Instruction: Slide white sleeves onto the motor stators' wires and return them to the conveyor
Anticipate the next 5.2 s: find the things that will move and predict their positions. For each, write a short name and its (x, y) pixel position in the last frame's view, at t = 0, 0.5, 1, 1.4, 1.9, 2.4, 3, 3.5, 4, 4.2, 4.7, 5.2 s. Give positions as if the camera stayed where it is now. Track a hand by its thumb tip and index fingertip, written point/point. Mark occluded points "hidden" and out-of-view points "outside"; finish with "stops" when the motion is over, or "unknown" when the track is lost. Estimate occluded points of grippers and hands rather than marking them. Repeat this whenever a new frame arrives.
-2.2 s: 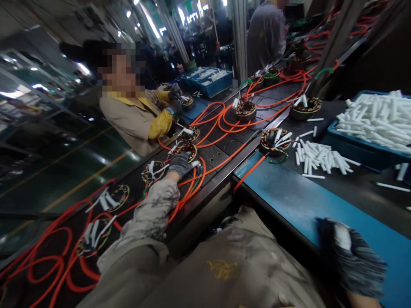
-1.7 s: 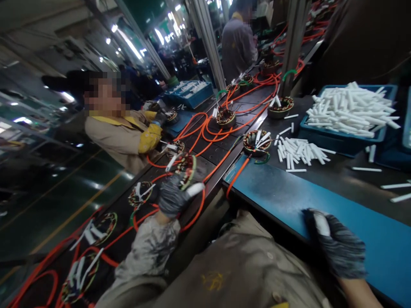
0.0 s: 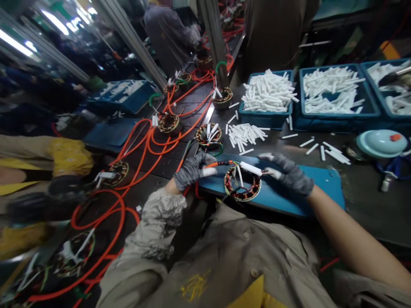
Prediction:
copper-wound stator with orange cable: (243, 182) (243, 183) (250, 182) (250, 182) (251, 182) (253, 183) (252, 184) (254, 184) (234, 169) stops
thin white sleeve: (312, 149) (312, 149) (312, 149) (312, 149) (312, 149) (312, 149) (312, 149) (312, 149) (304, 147) (301, 147) (246, 164) (241, 175)
left hand: (219, 169)/(216, 162) (257, 165)/(245, 171) (257, 170)/(251, 172) (260, 175)/(247, 177) (260, 174)/(256, 176) (254, 181)/(259, 173) (254, 182)/(259, 177) (253, 190)/(258, 165) (235, 184)/(232, 162) (236, 185)/(233, 163) stops
right hand: (260, 170)/(252, 158) (262, 173)/(251, 170) (262, 175)/(257, 177) (256, 176)/(252, 174) (272, 184)/(263, 175) (263, 182)/(254, 180) (253, 182)/(254, 186) (271, 193)/(268, 189) (294, 154)/(293, 154) (296, 148)/(294, 150) (244, 167)/(238, 166) (239, 179)/(244, 179)

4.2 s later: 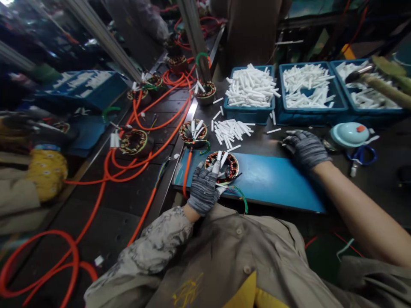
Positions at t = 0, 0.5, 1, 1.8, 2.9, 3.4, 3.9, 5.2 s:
copper-wound stator with orange cable: (222, 169) (218, 169) (218, 168) (225, 171) (100, 227) (36, 283) stops
copper-wound stator with orange cable: (134, 143) (134, 143) (134, 143) (134, 143) (134, 143) (134, 143) hidden (230, 177)
thin white sleeve: (284, 142) (233, 163) (229, 175) (237, 186) hidden hidden hidden hidden
left hand: (225, 184)/(221, 162) (226, 184)/(221, 164) (225, 183)/(222, 165) (228, 189)/(232, 174) (132, 223)/(128, 214) (117, 189)/(105, 182) unknown
right hand: (280, 143)/(278, 145) (233, 166)/(227, 166) (229, 179)/(233, 178) (247, 189)/(245, 185) unknown

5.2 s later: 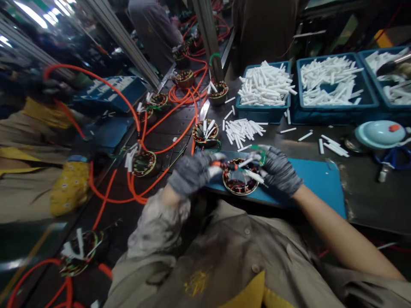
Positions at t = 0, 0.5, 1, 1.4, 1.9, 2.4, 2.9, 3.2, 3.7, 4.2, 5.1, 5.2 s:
copper-wound stator with orange cable: (241, 177) (246, 181) (246, 182) (248, 179) (246, 180) (245, 180) (245, 179) (246, 179) (245, 180) (246, 180) (238, 163) (237, 163)
left hand: (218, 170)/(221, 159) (260, 168)/(263, 169) (261, 176)/(255, 172) (252, 170)/(244, 168) (248, 168)/(244, 169) (260, 177)/(241, 174) (250, 168)/(247, 157) (246, 178)/(249, 173) (249, 177)/(243, 175) (266, 175)/(258, 168) (237, 177)/(236, 155) (239, 179)/(240, 159)
right hand: (257, 171)/(248, 163) (261, 160)/(257, 160) (264, 176)/(270, 193) (267, 172)/(265, 175) (247, 172)/(247, 174) (260, 173)/(255, 161) (259, 183)/(247, 175) (254, 183)/(244, 177) (250, 179)/(246, 174) (265, 171)/(263, 165) (247, 176)/(247, 182) (257, 172)/(255, 182)

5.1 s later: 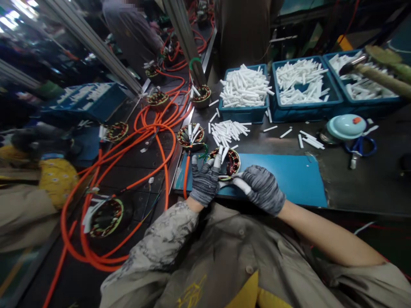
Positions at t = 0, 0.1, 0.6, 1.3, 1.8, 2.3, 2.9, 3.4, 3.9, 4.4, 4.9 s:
copper-wound stator with orange cable: (224, 164) (224, 164) (227, 165) (228, 164) (226, 164) (227, 165) (117, 192) (91, 206) (73, 219) stops
copper-wound stator with orange cable: (157, 99) (157, 99) (157, 99) (157, 99) (157, 99) (157, 99) (157, 99) (157, 99) (157, 99) (133, 111) (94, 72)
thin white sleeve: (301, 141) (301, 141) (300, 139) (261, 164) (241, 169) (249, 168) (124, 176) (97, 197) hidden hidden hidden
left hand: (227, 178)/(222, 157) (228, 180)/(227, 160) (228, 184)/(232, 171) (228, 183)/(234, 170) (229, 182)/(236, 171) (235, 183)/(238, 168) (142, 189)/(119, 186) (115, 201)/(95, 202) (148, 126)/(138, 116) (165, 127)/(157, 124) (157, 143)/(150, 133)
right hand: (233, 176)/(235, 182) (244, 171)/(243, 181) (292, 138)/(299, 143) (262, 165)/(258, 163) (239, 165)/(241, 179) (267, 172)/(266, 172) (265, 176)/(265, 174) (266, 177)/(267, 175) (264, 178)/(263, 175) (263, 178)/(262, 175) (262, 177)/(260, 175)

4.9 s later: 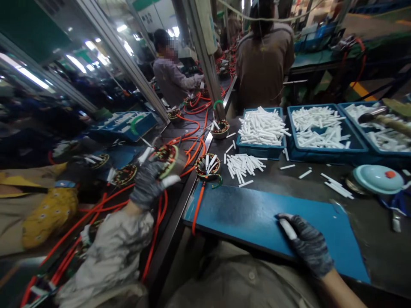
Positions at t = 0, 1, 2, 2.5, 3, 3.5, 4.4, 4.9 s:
copper-wound stator with orange cable: (167, 162) (240, 213) (246, 210) (246, 208) (247, 210) (248, 217) (251, 218) (244, 207)
left hand: (178, 173)/(173, 162) (203, 212)/(201, 204) (243, 196)/(242, 194) (249, 205)/(242, 202) (261, 215)/(256, 194) (253, 211)/(254, 198) (262, 217)/(264, 207) (230, 223)/(237, 199)
right hand: (281, 221)/(278, 217) (246, 230)/(239, 224) (257, 207)/(246, 196) (248, 206)/(247, 202) (271, 209)/(268, 195) (262, 223)/(253, 212) (263, 215)/(261, 204) (248, 233)/(247, 224)

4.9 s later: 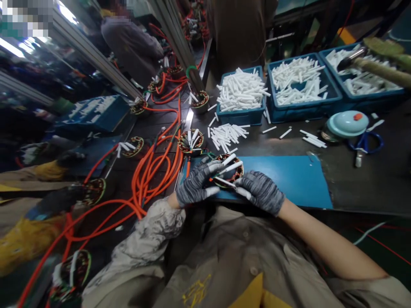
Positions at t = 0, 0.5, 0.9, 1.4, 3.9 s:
copper-wound stator with orange cable: (227, 172) (228, 172) (230, 170) (231, 170) (117, 172)
thin white sleeve: (286, 133) (286, 133) (277, 140) (273, 173) hidden
left hand: (217, 188)/(220, 166) (228, 193)/(234, 184) (236, 186)/(238, 178) (237, 187)/(239, 179) (131, 169)/(120, 164)
right hand: (233, 193)/(233, 187) (246, 181)/(245, 194) (274, 142)/(273, 143) (271, 174)/(267, 172) (276, 177)/(272, 172)

